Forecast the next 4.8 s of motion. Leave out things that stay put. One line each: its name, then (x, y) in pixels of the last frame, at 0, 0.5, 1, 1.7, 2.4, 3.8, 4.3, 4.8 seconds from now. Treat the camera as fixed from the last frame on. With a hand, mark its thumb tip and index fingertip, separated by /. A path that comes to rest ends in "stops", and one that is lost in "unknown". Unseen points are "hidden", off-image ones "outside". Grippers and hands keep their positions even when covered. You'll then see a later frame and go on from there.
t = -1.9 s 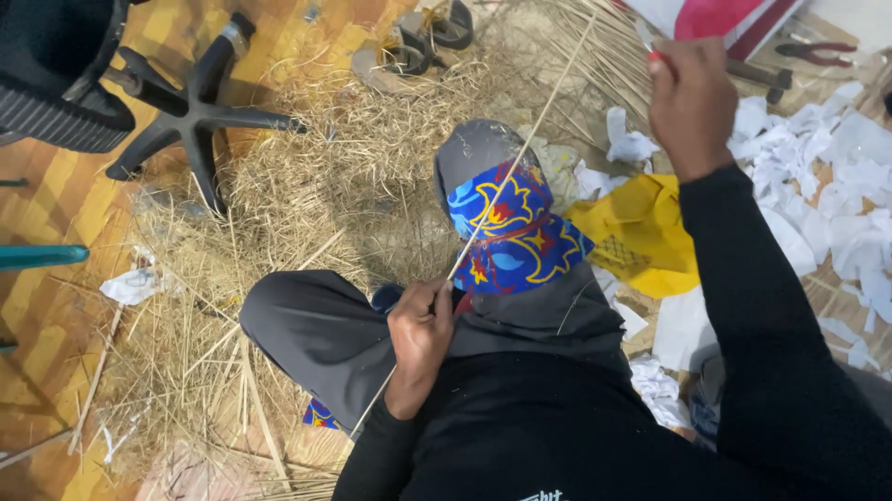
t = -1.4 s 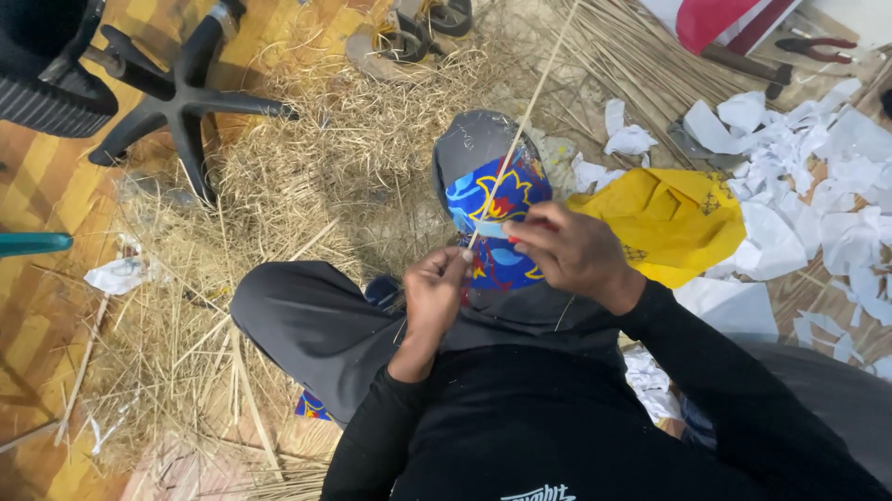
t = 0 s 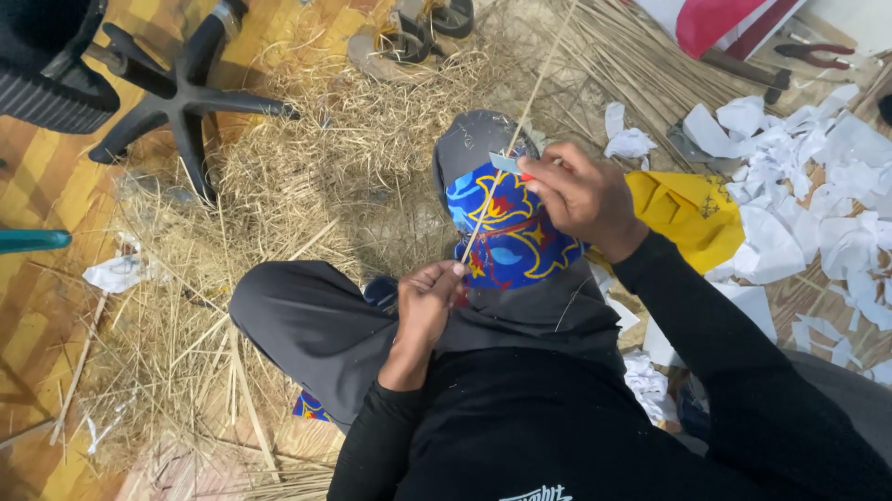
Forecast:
thin bamboo stick: (481, 218) (483, 217) (472, 226) (487, 213) (489, 216) (488, 210) stops
red utility knife: (531, 175) (535, 181) (611, 85) (558, 176) (562, 171) (515, 213) (514, 216) (513, 222)
right hand: (530, 183)/(520, 166) (531, 191)/(517, 175) (604, 89)/(596, 76) (541, 175)/(544, 168) (537, 166)/(534, 171) (510, 221)/(504, 197) (516, 222)/(508, 214) (506, 230)/(493, 220)

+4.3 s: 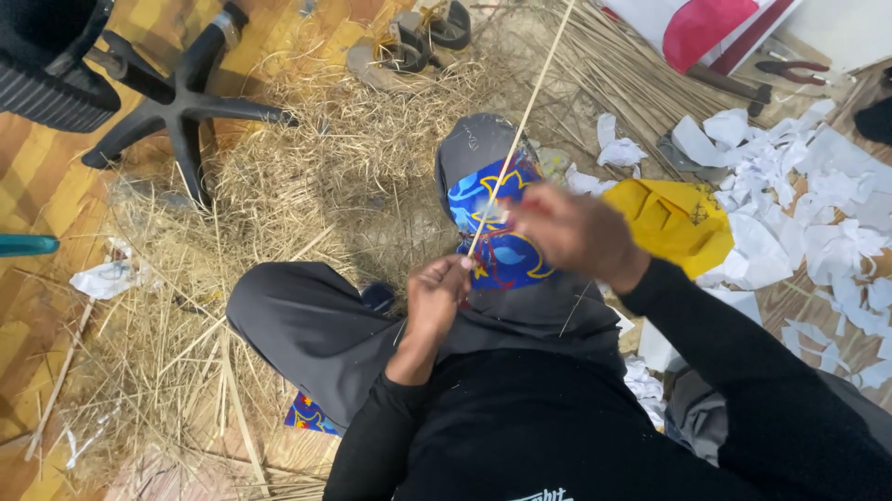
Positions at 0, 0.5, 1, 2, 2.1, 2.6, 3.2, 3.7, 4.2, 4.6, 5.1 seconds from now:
thin bamboo stick: (491, 203) (489, 208) (487, 200) (488, 205) (486, 203) (484, 205) (475, 228) (469, 178) (513, 180) (529, 180) (495, 198)
red utility knife: (516, 216) (514, 222) (516, 211) (524, 170) (510, 215) (525, 162) (543, 131) (569, 127) (510, 244) (555, 193) (563, 152)
left hand: (465, 262)/(474, 265) (460, 280)/(468, 282) (457, 283)/(466, 285) (455, 290)/(464, 294) (454, 292)/(462, 295) (453, 297)/(461, 302) (450, 301)/(458, 305) (437, 298)/(446, 299) (460, 280)/(467, 276) (456, 298)/(460, 293) (458, 288)/(464, 296)
right hand: (517, 221)/(509, 214) (508, 229)/(495, 220) (517, 222)/(497, 210) (522, 175)/(517, 154) (508, 225)/(497, 219) (530, 169)/(515, 155) (546, 139)/(534, 123) (555, 128)/(555, 104) (480, 253)/(471, 247) (531, 184)/(518, 184) (527, 155)/(544, 131)

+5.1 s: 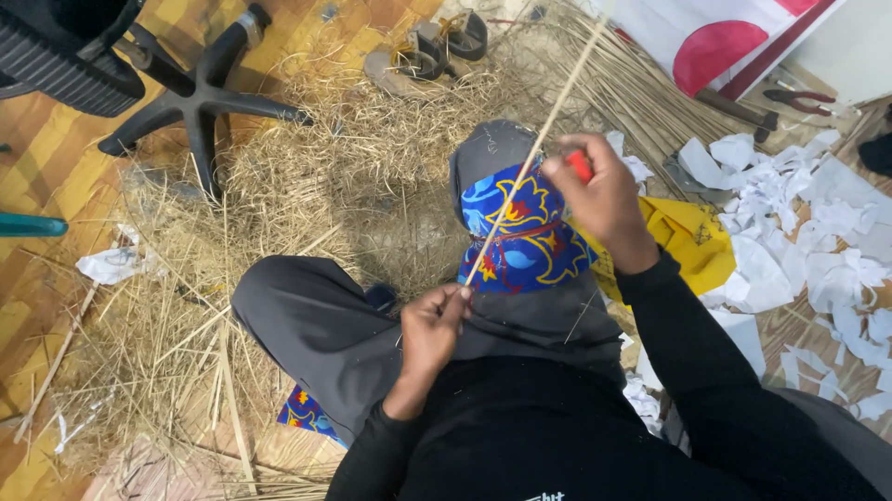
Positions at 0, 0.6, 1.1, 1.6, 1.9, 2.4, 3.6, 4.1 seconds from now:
thin bamboo stick: (506, 206) (498, 215) (488, 240) (490, 241) (474, 277) (461, 295) (459, 297) (454, 306)
red utility knife: (576, 164) (516, 246) (549, 173) (519, 240) (527, 220) (538, 189) (538, 185) (551, 163)
left hand: (466, 292)/(471, 300) (468, 284)/(474, 286) (458, 304)/(465, 305) (481, 259)/(486, 261) (468, 292)/(474, 295) (448, 324)/(456, 326) (446, 328)/(454, 331) (438, 334)/(448, 339)
right hand: (541, 165)/(558, 143) (507, 254)/(503, 246) (547, 182)/(540, 167) (515, 247)/(505, 239) (518, 224)/(519, 213) (534, 200)/(532, 190) (536, 196)/(533, 183) (569, 163)/(548, 155)

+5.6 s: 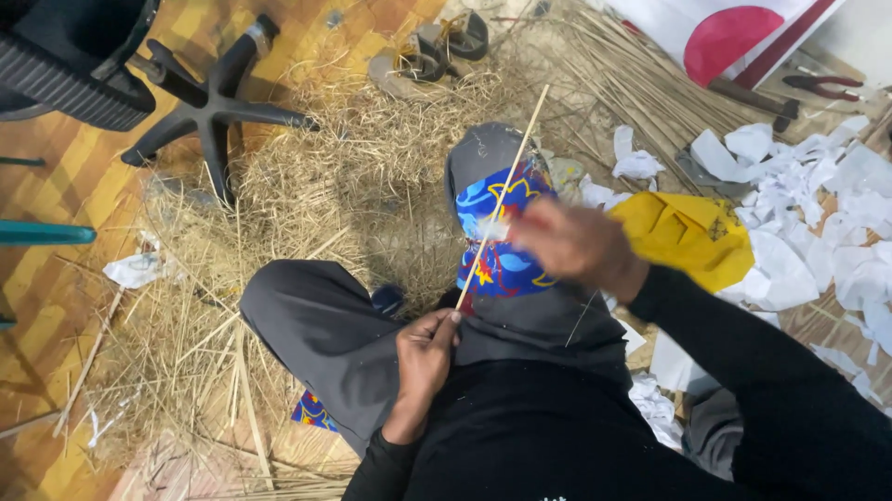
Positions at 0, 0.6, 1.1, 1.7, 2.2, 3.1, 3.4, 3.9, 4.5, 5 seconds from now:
thin bamboo stick: (464, 289) (466, 288) (497, 202) (496, 205) (500, 211) (493, 234) (485, 252) (479, 277) (500, 195) (503, 215)
red utility knife: (517, 231) (584, 120) (528, 199) (526, 181) (527, 205) (526, 216) (516, 236) (561, 141) (531, 247) (521, 262)
left hand: (455, 317)/(463, 322) (455, 317)/(463, 318) (485, 240)/(493, 245) (481, 252)/(489, 253) (487, 242)/(496, 244) (478, 271)/(488, 272) (473, 284)/(482, 283) (467, 308)/(477, 306) (458, 319)/(466, 310) (471, 333)/(466, 330)
right hand: (516, 237)/(509, 232) (591, 127)/(586, 112) (533, 204)/(522, 192) (534, 189)/(519, 177) (532, 209)/(525, 193) (530, 226)/(522, 208) (510, 246)/(500, 241) (569, 155)/(556, 147) (504, 252)/(491, 246) (494, 269)/(479, 264)

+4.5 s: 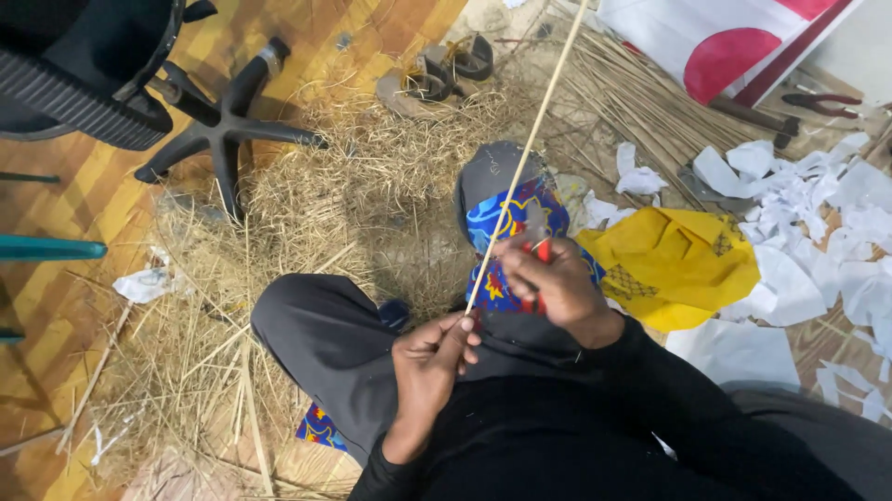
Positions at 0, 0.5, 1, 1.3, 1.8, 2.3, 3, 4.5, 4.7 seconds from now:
thin bamboo stick: (507, 205) (510, 223) (527, 225) (531, 223) (507, 274) (504, 273) (497, 284) (490, 272) (492, 273)
red utility knife: (538, 255) (528, 269) (545, 259) (554, 242) (536, 270) (542, 240) (545, 222) (559, 173) (528, 253)
left hand: (466, 325)/(474, 317) (479, 338)/(474, 335) (489, 339)/(487, 333) (497, 315)/(496, 318) (497, 298)/(499, 301) (493, 298)/(496, 303) (489, 305)/(491, 310) (481, 305)/(483, 313) (482, 308)/(484, 313)
right hand: (512, 259)/(499, 254) (502, 275)/(488, 271) (519, 269)/(506, 263) (527, 240)/(525, 249) (537, 279)/(523, 265) (544, 250)/(538, 237) (545, 230)/(539, 222) (557, 180)/(558, 169) (530, 259)/(523, 253)

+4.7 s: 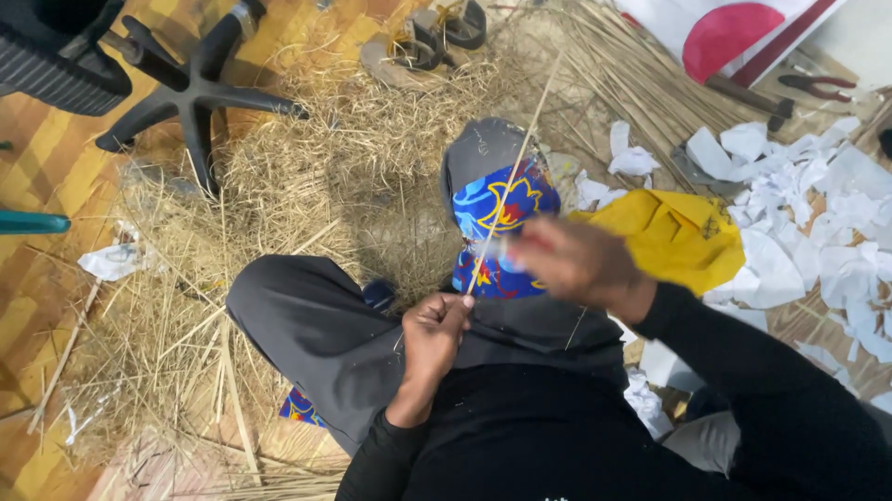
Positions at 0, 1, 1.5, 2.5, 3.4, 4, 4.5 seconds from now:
red utility knife: (516, 249) (521, 236) (534, 187) (598, 141) (520, 247) (544, 192) (517, 245)
right hand: (518, 255)/(510, 248) (520, 245)/(513, 238) (536, 198)/(521, 180) (592, 142)/(593, 130) (522, 260)/(505, 245) (549, 198)/(548, 192) (518, 253)/(507, 244)

